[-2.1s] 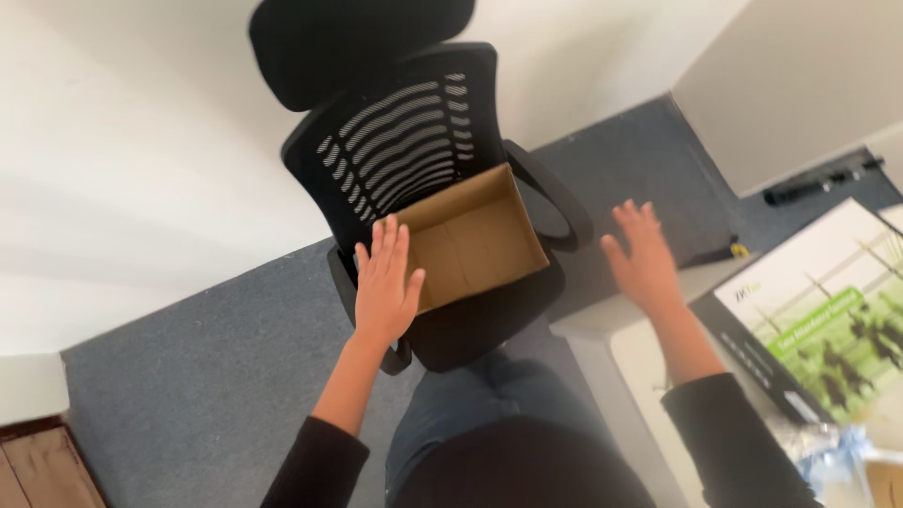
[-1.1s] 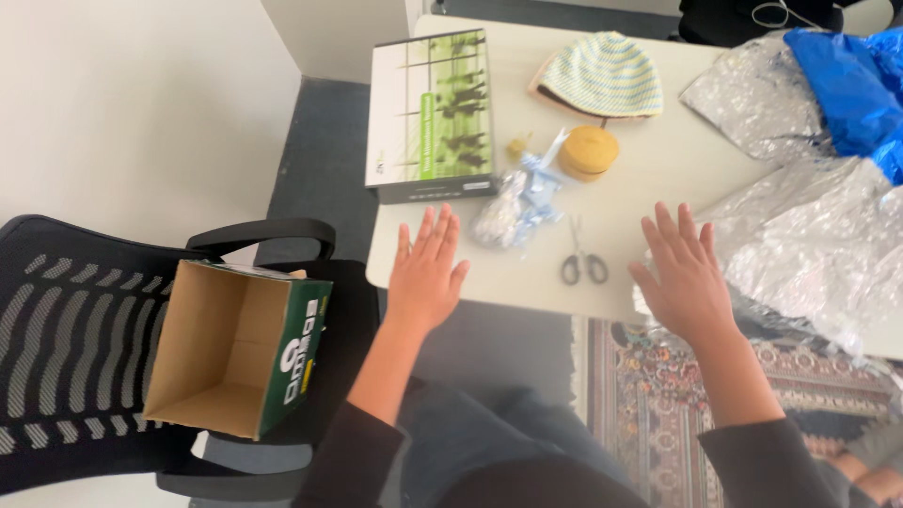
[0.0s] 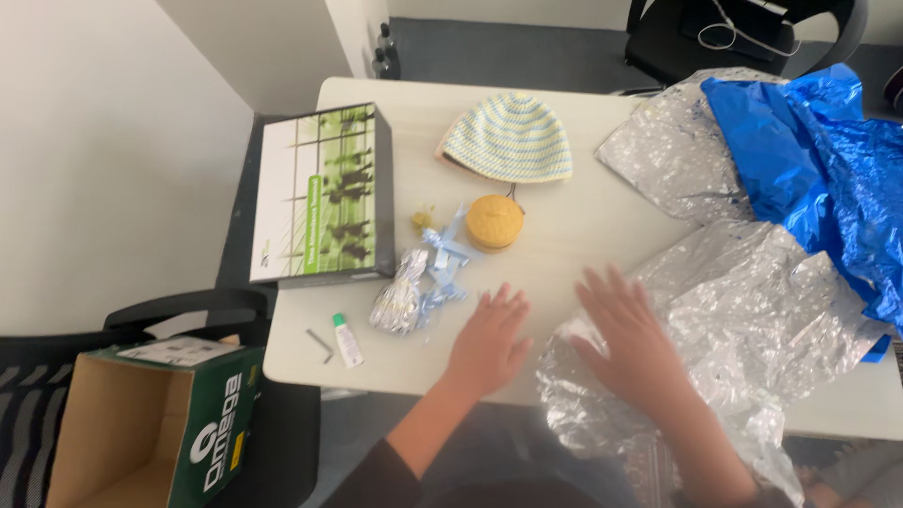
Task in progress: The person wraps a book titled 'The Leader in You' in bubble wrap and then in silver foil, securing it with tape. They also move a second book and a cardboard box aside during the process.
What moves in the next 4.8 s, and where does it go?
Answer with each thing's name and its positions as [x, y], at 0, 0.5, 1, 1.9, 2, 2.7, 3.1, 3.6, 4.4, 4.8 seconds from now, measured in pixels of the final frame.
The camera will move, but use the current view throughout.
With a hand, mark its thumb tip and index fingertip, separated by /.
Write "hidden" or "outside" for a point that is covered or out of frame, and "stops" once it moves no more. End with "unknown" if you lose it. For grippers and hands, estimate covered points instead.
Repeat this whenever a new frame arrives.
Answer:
silver foil wrapping sheet: [720, 332] [720, 332] [718, 332] [642, 260] [635, 248] [645, 223] [613, 234] stops
left hand: [527, 341]/[524, 304] [643, 375]/[648, 338] [743, 428]/[742, 423] [592, 284]/[573, 238] [569, 270]/[548, 224] [681, 353]/[663, 307] [677, 346]/[661, 302] [639, 344]/[615, 300] [734, 391]/[729, 336] [874, 422]/[884, 372]
right hand: [573, 339]/[581, 285] [802, 339]/[796, 305] [895, 361]/[883, 333] [868, 305]/[890, 256] [838, 298]/[894, 246] [757, 315]/[789, 261] [738, 321]/[751, 262] [693, 320]/[692, 266] [771, 385]/[791, 339] [870, 399]/[897, 368]

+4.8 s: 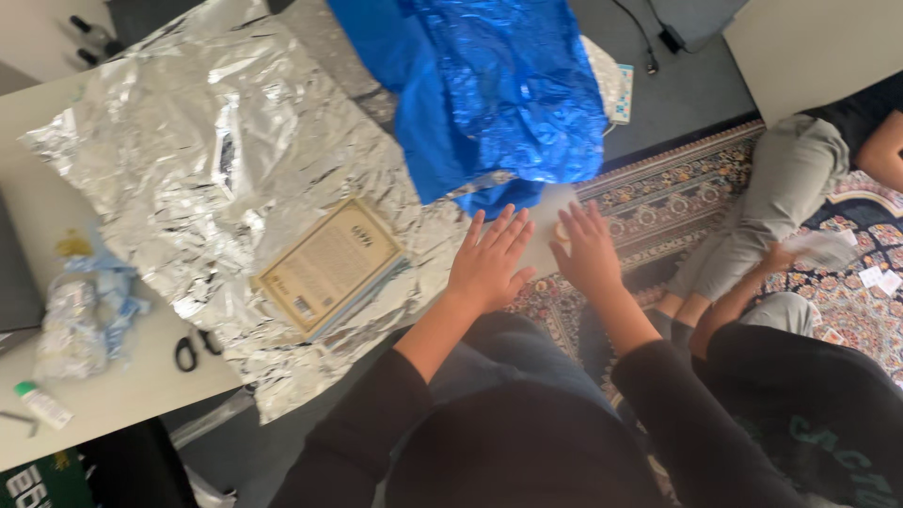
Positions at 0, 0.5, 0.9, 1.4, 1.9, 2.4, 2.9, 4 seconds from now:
small orange tape roll: [561, 236] [586, 230] [568, 238] [482, 262] [322, 292] [254, 300] [261, 306] [291, 285]
left hand: [530, 269]/[527, 222] [555, 254]/[557, 217] [560, 248]/[560, 224] [489, 270]/[482, 256] [323, 302]/[320, 286] [285, 308]/[274, 291] [294, 311]/[286, 299] [327, 301]/[313, 285]
right hand: [551, 245]/[560, 210] [578, 240]/[578, 216] [578, 245]/[565, 245] [495, 248]/[480, 260] [381, 268]/[362, 273] [316, 282]/[308, 277] [311, 297]/[307, 296] [346, 268]/[333, 255]

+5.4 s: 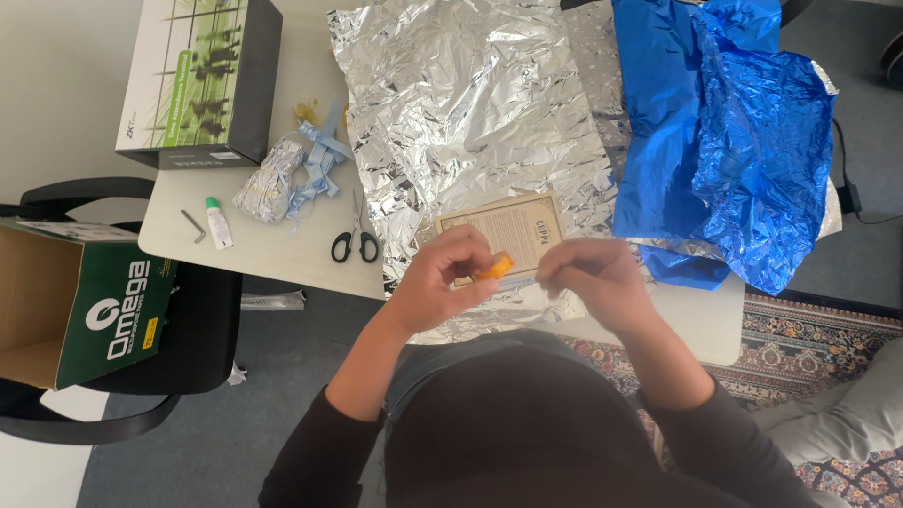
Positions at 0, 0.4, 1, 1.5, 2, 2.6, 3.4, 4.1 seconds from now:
small orange tape roll: [495, 267] [531, 294] [556, 331] [544, 315] [541, 306] [530, 294] [535, 277] [539, 286]
left hand: [494, 290]/[485, 274] [532, 325]/[527, 306] [565, 364]/[551, 339] [549, 340]/[551, 326] [538, 327]/[540, 313] [531, 308]/[532, 298] [527, 287]/[533, 277] [534, 299]/[541, 287]
right hand: [558, 278]/[549, 276] [571, 296]/[559, 290] [611, 336]/[580, 304] [561, 323]/[542, 292] [557, 297]/[542, 281] [545, 302]/[534, 289] [548, 282]/[533, 283] [554, 290]/[540, 284]

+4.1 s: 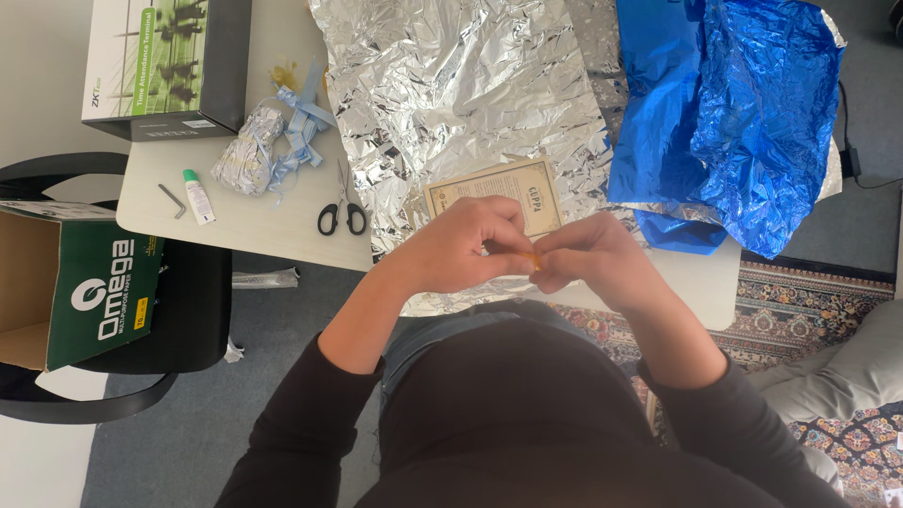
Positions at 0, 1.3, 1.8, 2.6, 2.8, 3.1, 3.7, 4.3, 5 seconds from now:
small orange tape roll: [533, 260] [521, 231] [443, 223] [389, 305] [383, 291] [359, 284] [346, 274] [336, 257] [344, 235]
black-handled scissors: [343, 207] [343, 207] [343, 207] [343, 207] [343, 207] [343, 207] [347, 217] [357, 211] [415, 194]
strip of clear tape: hidden hidden [480, 223] [397, 265] [380, 252] [336, 245] [309, 246] [296, 223] [319, 193]
left hand: [527, 272]/[534, 260] [513, 251]/[519, 237] [444, 241]/[444, 241] [372, 318]/[397, 246] [364, 305]/[383, 235] [337, 293]/[335, 222] [330, 270]/[302, 229] [311, 253]/[286, 204] [315, 226]/[315, 171]
right hand: [548, 263]/[534, 258] [543, 233]/[541, 230] [520, 220]/[514, 225] [418, 222]/[418, 222] [402, 213]/[388, 199] [377, 200]/[359, 186] [321, 211]/[329, 203] [356, 225]/[372, 217] [401, 194]/[413, 203]

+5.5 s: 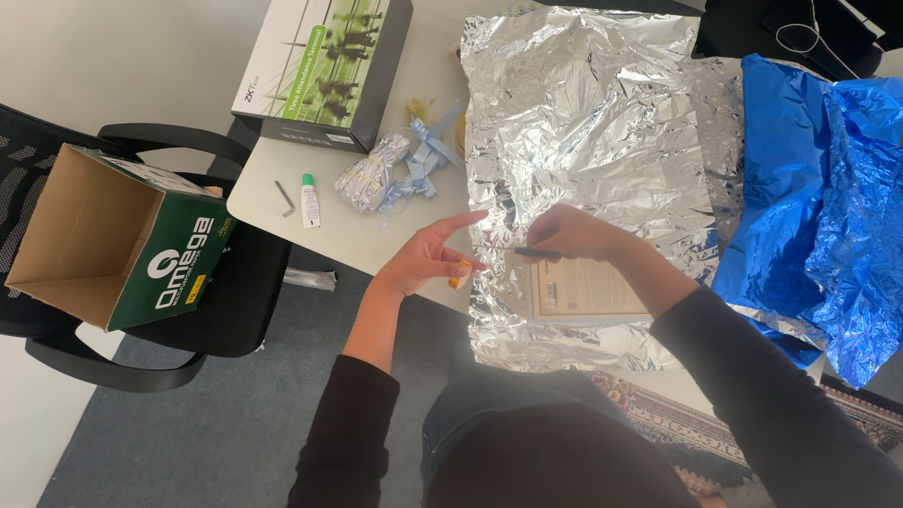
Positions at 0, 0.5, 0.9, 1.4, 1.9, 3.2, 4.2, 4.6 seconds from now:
silver foil wrapping sheet: [586, 181] [586, 181] [586, 181] [586, 181] [586, 181] [603, 191] [600, 180] [599, 180]
small orange tape roll: [460, 272] [435, 253] [419, 247] stops
black-handled scissors: [525, 251] [487, 243] [450, 246] [444, 241] stops
strip of clear tape: [477, 237] [427, 215] [413, 227] [397, 241] [493, 269] [650, 367] [669, 316] [618, 310]
left hand: [466, 269]/[478, 215] [440, 253]/[425, 195] [434, 257]/[402, 199] [408, 249]/[395, 225] [487, 277]/[497, 268] [592, 358]/[593, 351] [574, 302]/[598, 286] [582, 302]/[591, 292]
right hand: [531, 255]/[533, 261] [492, 252]/[514, 253] [452, 256]/[470, 255] [460, 237]/[453, 233] [506, 283]/[489, 252] [673, 376]/[677, 370] [672, 323]/[677, 319] [629, 310]/[633, 293]

